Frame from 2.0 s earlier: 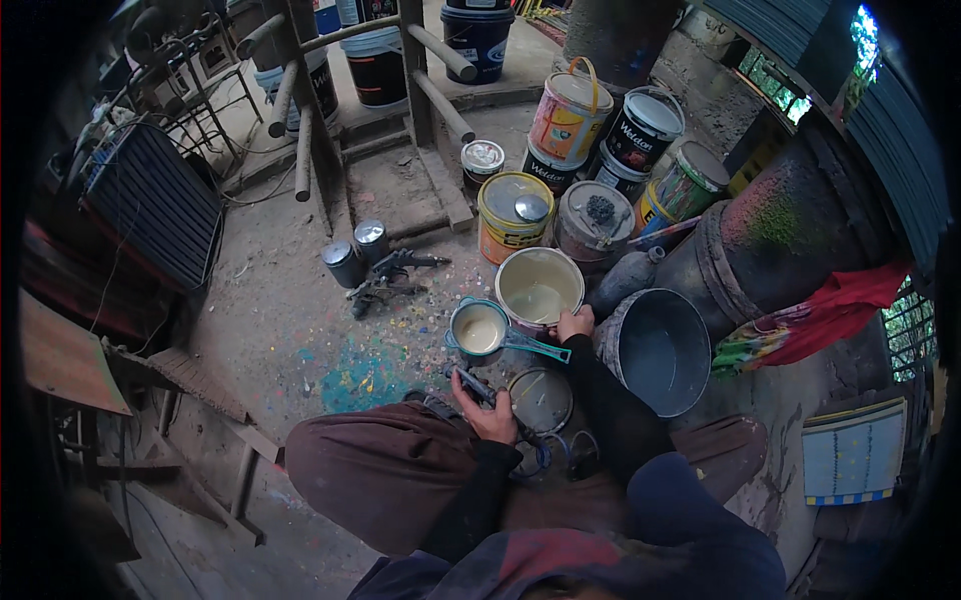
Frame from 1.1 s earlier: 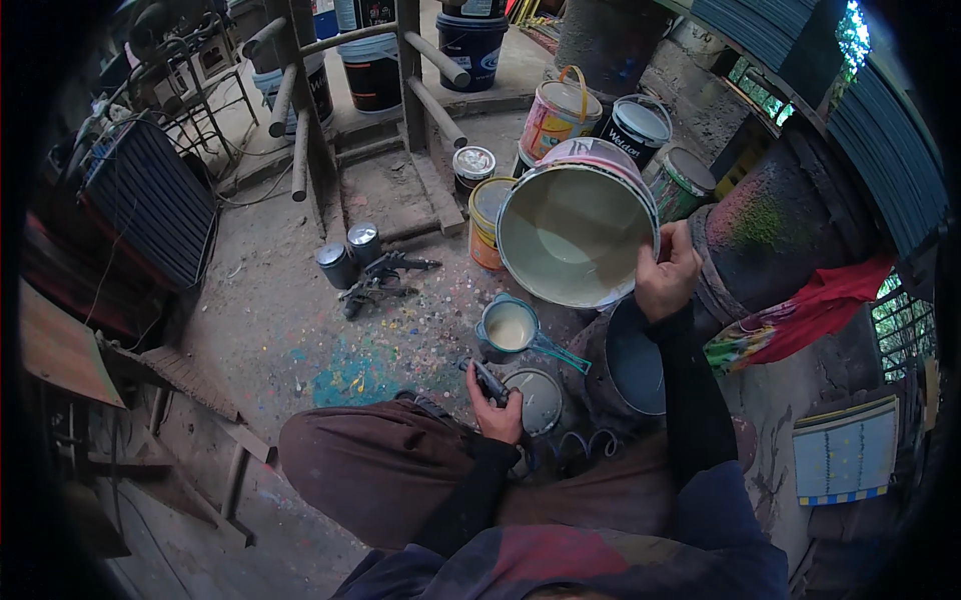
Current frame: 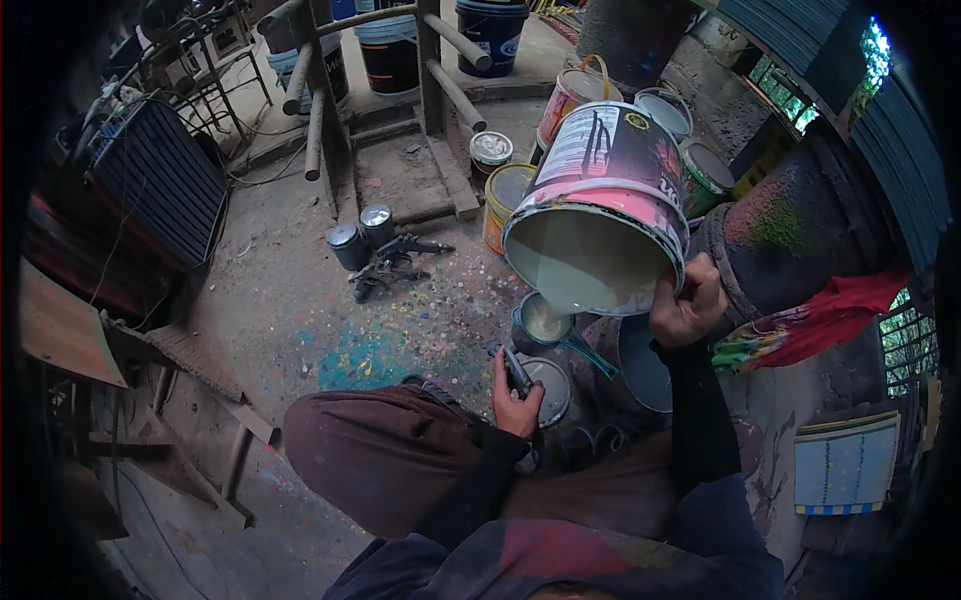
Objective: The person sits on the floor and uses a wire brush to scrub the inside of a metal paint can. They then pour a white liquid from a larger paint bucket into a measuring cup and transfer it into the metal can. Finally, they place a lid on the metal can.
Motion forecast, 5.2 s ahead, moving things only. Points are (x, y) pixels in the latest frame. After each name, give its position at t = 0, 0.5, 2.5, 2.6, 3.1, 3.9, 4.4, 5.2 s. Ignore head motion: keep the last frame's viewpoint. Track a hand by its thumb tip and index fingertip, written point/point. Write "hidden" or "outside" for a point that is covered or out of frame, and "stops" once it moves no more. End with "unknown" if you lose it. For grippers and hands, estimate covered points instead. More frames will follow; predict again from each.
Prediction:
pink and white paint bucket: (598, 210) (598, 212) (550, 275) stops
spray gun with metal cup and coiled hose: (520, 363) (520, 364) (488, 367) (499, 365) (513, 365) (520, 357) stops
left hand: (537, 385)/(501, 349) (536, 386)/(500, 349) (512, 389)/(471, 363) (523, 387)/(483, 357) (533, 388)/(495, 351) (535, 388)/(498, 349) stops
right hand: (667, 263)/(681, 279) (668, 258)/(686, 269) (556, 319)/(546, 330) (586, 315)/(568, 328) (584, 355)/(586, 345) (596, 354)/(601, 344) (591, 362)/(596, 354) (593, 364)/(599, 356)

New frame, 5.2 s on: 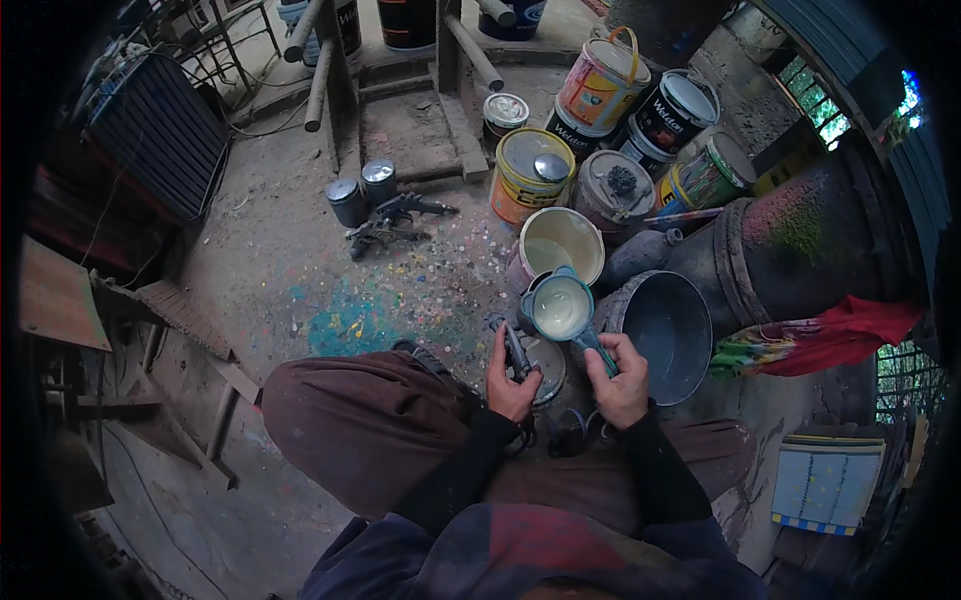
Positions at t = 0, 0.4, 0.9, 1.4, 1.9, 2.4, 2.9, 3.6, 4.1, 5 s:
teal strainer cup with handle: (563, 309) (573, 303) (566, 309) (565, 310) (575, 311) (598, 299) (570, 309) (564, 311) (590, 304) (611, 311)
right hand: (595, 350)/(602, 341) (595, 350)/(601, 344) (594, 352)/(603, 343) (595, 351)/(602, 345) (604, 350)/(611, 344) (601, 353)/(606, 346) (598, 353)/(606, 345) (600, 353)/(607, 345) (596, 356)/(604, 348) (612, 366)/(619, 354)

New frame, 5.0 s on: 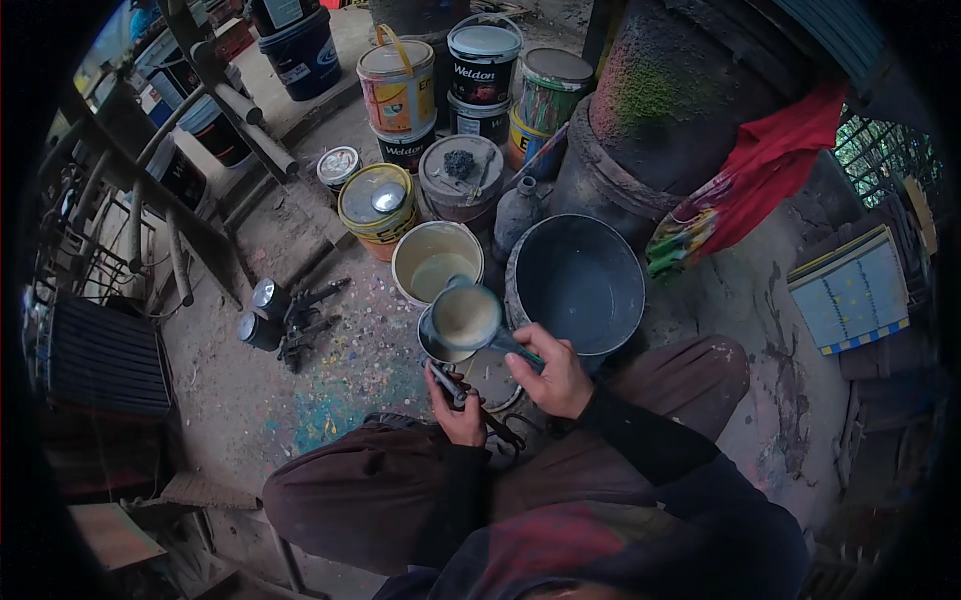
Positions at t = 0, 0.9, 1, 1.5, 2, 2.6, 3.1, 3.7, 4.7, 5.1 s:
teal strainer cup with handle: (467, 318) (572, 283) (558, 293) (564, 291) hidden hidden hidden hidden hidden (565, 284)
right hand: (508, 362)/(512, 345) (578, 296)/(581, 293) (575, 296)/(575, 292) (570, 301)/(565, 295) stops

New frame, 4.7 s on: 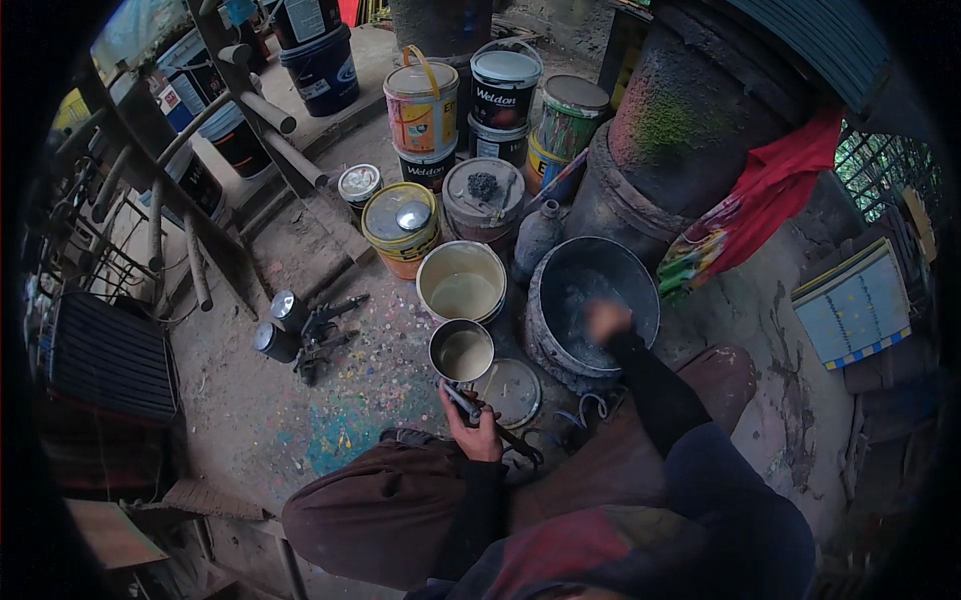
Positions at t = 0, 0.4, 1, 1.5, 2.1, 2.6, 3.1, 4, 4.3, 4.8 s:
teal strainer cup with handle: hidden (582, 305) hidden hidden (597, 273) (624, 264) (641, 338) (580, 229) (517, 165) (503, 167)
right hand: (590, 316)/(585, 311) (589, 317)/(584, 315) (594, 317)/(588, 313) (593, 311)/(590, 306) (633, 288)/(626, 280) (665, 301)/(662, 294) (668, 319)/(664, 314) (631, 230)/(618, 231) (532, 193)/(529, 183) (498, 194)/(509, 181)

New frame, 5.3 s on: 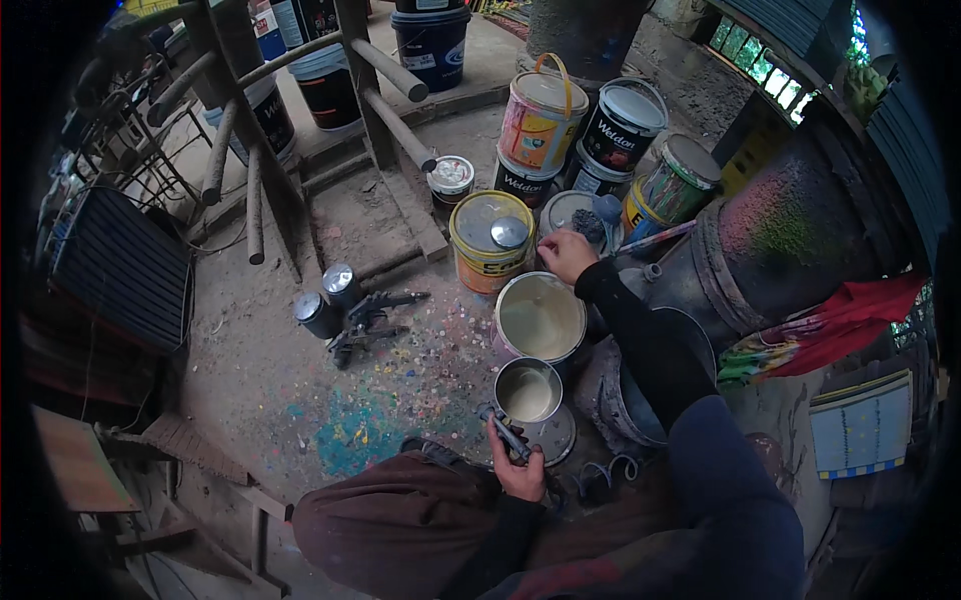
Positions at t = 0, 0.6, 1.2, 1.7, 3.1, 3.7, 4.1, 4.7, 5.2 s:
spray gun with metal cup and coiled hose: (517, 418) (512, 419) (538, 413) (537, 418) (484, 421) (485, 425) (491, 420) (488, 424) (479, 426)
shiny round metal lid: (509, 232) (515, 220) (669, 393) (581, 397) (487, 385) (491, 390) (500, 384) (496, 390) (483, 392)
gray paint-stained bucket lid: (545, 433) (545, 433) (545, 433) (545, 433) (545, 433) (537, 430) (540, 432) (565, 409) (565, 390)
left hand: (537, 451)/(492, 418) (533, 449)/(487, 418) (554, 450)/(512, 412) (554, 449)/(511, 413) (515, 454)/(466, 423) (513, 456)/(463, 426) (516, 451)/(468, 422) (518, 456)/(467, 425) (510, 455)/(459, 428)
right hand: (541, 254)/(545, 242) (512, 245)/(514, 205) (674, 400)/(672, 355) (599, 429)/(560, 385) (553, 358)/(543, 351) (554, 396)/(553, 396) (548, 412)/(551, 401) (588, 378)/(593, 374) (591, 346)/(591, 339)

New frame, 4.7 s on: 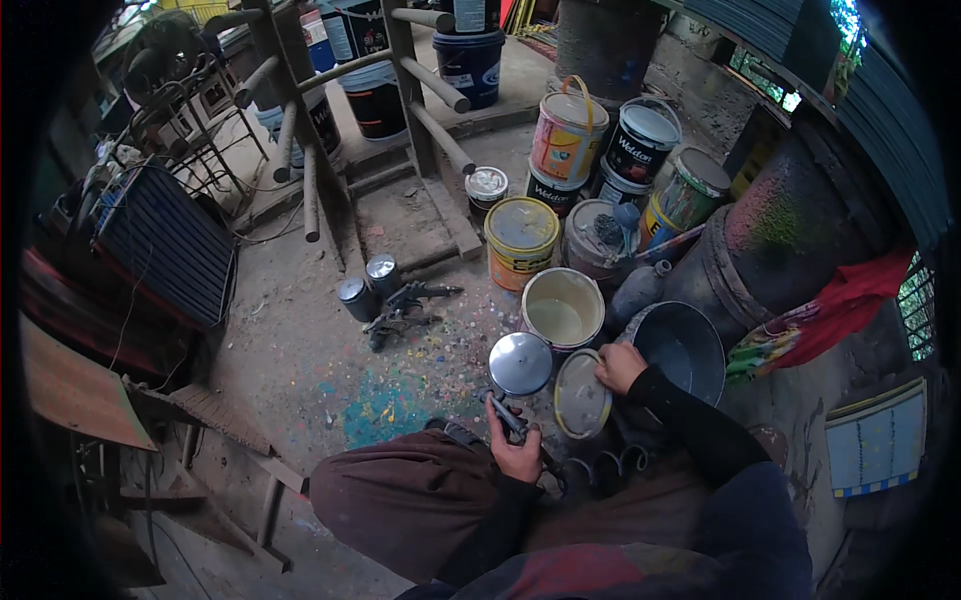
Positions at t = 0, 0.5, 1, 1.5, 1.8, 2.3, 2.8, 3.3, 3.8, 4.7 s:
spray gun with metal cup and coiled hose: (510, 396) (502, 397) (503, 399) (506, 397) (507, 395) (563, 391) (622, 384) (759, 337) (811, 360) (739, 342)
shiny round metal lid: (520, 363) (508, 365) (509, 367) (513, 363) (512, 364) (577, 359) (649, 355) (789, 307) (844, 313) (768, 288)
gray paint-stained bucket lid: (583, 393) (583, 374) (567, 301) stops
red cloth with colorful print: (829, 313) (829, 313) (829, 313) (829, 313) (829, 313) (831, 307) (848, 343) (854, 322) (845, 326) (853, 329)
left hand: (536, 427)/(491, 396) (529, 427)/(484, 399) (531, 429)/(485, 399) (528, 426)/(487, 398) (533, 429)/(494, 397) (574, 429)/(544, 384) (623, 424)/(607, 373) (740, 384)/(743, 331) (788, 387)/(801, 347) (722, 369)/(726, 356)
right hand: (605, 366)/(610, 363) (608, 334)/(609, 329) (601, 314)/(609, 305) (601, 318)/(609, 302) (716, 325)/(715, 323) (825, 348)/(811, 323) (843, 401)/(846, 383) (824, 373)/(842, 352) (823, 390)/(827, 372) (856, 352)/(838, 361)

